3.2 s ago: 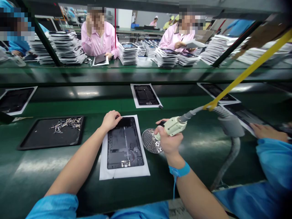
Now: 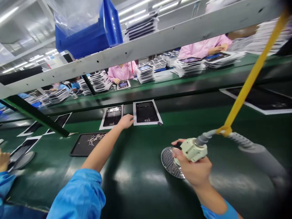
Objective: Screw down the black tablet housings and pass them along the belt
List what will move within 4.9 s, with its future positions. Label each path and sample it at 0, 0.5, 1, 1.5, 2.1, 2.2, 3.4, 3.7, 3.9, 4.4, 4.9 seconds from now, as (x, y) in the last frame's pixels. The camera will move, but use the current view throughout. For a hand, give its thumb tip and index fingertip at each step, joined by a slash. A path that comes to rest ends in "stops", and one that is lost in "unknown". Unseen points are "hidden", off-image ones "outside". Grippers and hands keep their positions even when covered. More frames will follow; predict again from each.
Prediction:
pale green electric screwdriver: (192, 150) (189, 149) (192, 145) (191, 146) (192, 145) (192, 144) (192, 146) (192, 148) (193, 148) (192, 148) (196, 149)
black tablet housing on white sheet: (146, 112) (146, 111) (144, 173) (146, 190) stops
left hand: (132, 120)/(132, 118) (143, 122)/(144, 123) (140, 210)/(141, 208) (119, 176)/(120, 175) (87, 144)/(87, 147) (86, 144)/(86, 146) (131, 162)/(130, 153) (130, 148)/(128, 143) (137, 149)/(135, 149) (138, 149)/(138, 151) (131, 144)/(131, 144)

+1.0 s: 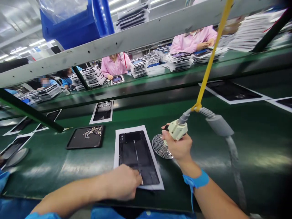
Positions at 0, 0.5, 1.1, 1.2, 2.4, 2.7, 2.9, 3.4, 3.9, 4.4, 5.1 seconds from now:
pale green electric screwdriver: (177, 130) (177, 130) (177, 130) (177, 129) (177, 130) (177, 131) (178, 132) (177, 132) (179, 132) (127, 128) (138, 124)
black tablet housing on white sheet: (137, 156) (139, 172) (139, 172) (139, 172) (140, 170) (140, 170) (141, 169) (141, 169) (139, 169) (136, 172) (137, 171)
left hand: (134, 188)/(135, 187) (115, 163)/(116, 162) (83, 138)/(83, 141) (82, 138)/(82, 140) (126, 151)/(124, 143) (125, 138)/(122, 134) (131, 139)/(129, 140) (132, 139)/(132, 141) (125, 135)/(125, 135) (127, 138)/(127, 136) (129, 137)/(127, 136)
right hand: (162, 130)/(165, 127) (161, 130)/(165, 127) (161, 129)/(165, 128) (161, 130)/(165, 127) (161, 132)/(165, 127) (161, 132)/(164, 128) (162, 132)/(164, 129) (162, 132)/(165, 129) (162, 130)/(165, 128) (117, 131)/(120, 127) (127, 127)/(131, 122)

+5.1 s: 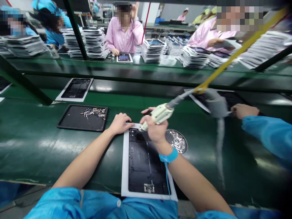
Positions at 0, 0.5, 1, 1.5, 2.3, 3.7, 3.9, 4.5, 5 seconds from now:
pale green electric screwdriver: (160, 114) (219, 130) (211, 127) (209, 126) (161, 136) (220, 130) (218, 130) (211, 131) (210, 130)
black tablet housing on white sheet: (147, 162) (146, 147) (143, 133) (142, 133) (141, 134) (127, 88) (128, 90) (122, 92) (123, 90)
left hand: (133, 125)/(131, 123) (142, 119)/(139, 121) (141, 110)/(138, 112) (140, 110)/(138, 112) (141, 111)/(139, 112) (116, 83)/(116, 84) (123, 93)/(122, 93) (130, 110)/(126, 107) (124, 95)/(121, 97)
right hand: (145, 115)/(149, 109) (187, 126)/(192, 122) (183, 126)/(188, 122) (184, 126)/(190, 123) (147, 142)/(148, 136) (182, 127)/(183, 124) (180, 127)/(182, 124) stops

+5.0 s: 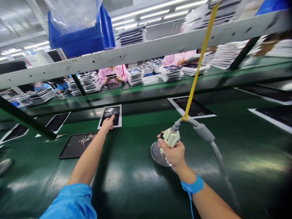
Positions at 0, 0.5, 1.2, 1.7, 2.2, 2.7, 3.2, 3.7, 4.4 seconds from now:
pale green electric screwdriver: (170, 138) (174, 136) (159, 131) stops
black tablet housing on white sheet: (110, 116) (80, 120) stops
left hand: (115, 119)/(114, 121) (131, 149)/(132, 148) (132, 151)/(134, 150) (122, 141)/(123, 141) (92, 138)/(94, 139) (103, 144)/(95, 137) (102, 145)/(98, 138) (100, 143)/(96, 136) (85, 139)/(87, 137)
right hand: (158, 139)/(161, 135) (160, 137)/(164, 133) (169, 153)/(163, 155) (129, 163)/(133, 168) (124, 157)/(127, 161) (120, 153)/(123, 157) stops

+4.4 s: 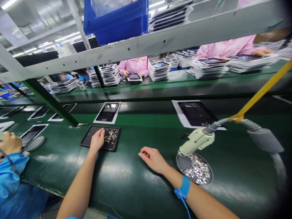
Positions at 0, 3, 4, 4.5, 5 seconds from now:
black tablet housing on white sheet: (197, 114) (182, 110) hidden (165, 169) (172, 218)
left hand: (103, 130)/(104, 129) (163, 112)/(159, 112) unknown
right hand: (140, 153)/(141, 157) (133, 153)/(135, 153) (132, 153)/(134, 153) outside (178, 216)/(168, 212)

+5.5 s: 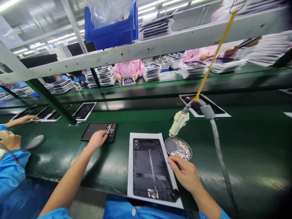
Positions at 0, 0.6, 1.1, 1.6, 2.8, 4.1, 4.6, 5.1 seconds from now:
pale green electric screwdriver: (179, 122) (179, 122) (179, 122) (179, 122) (177, 124) (189, 126) (179, 124) (140, 126)
left hand: (106, 136)/(107, 136) (101, 134)/(103, 135) (133, 139)/(133, 138) (133, 138)/(135, 138) (133, 140)/(135, 139) (134, 139)/(136, 139) stops
right hand: (169, 160)/(167, 162) (170, 159)/(167, 162) (170, 158)/(168, 161) (170, 157)/(169, 161) (170, 126)/(178, 118) (176, 125)/(180, 123) (167, 123)/(170, 120) (132, 129)/(135, 124)

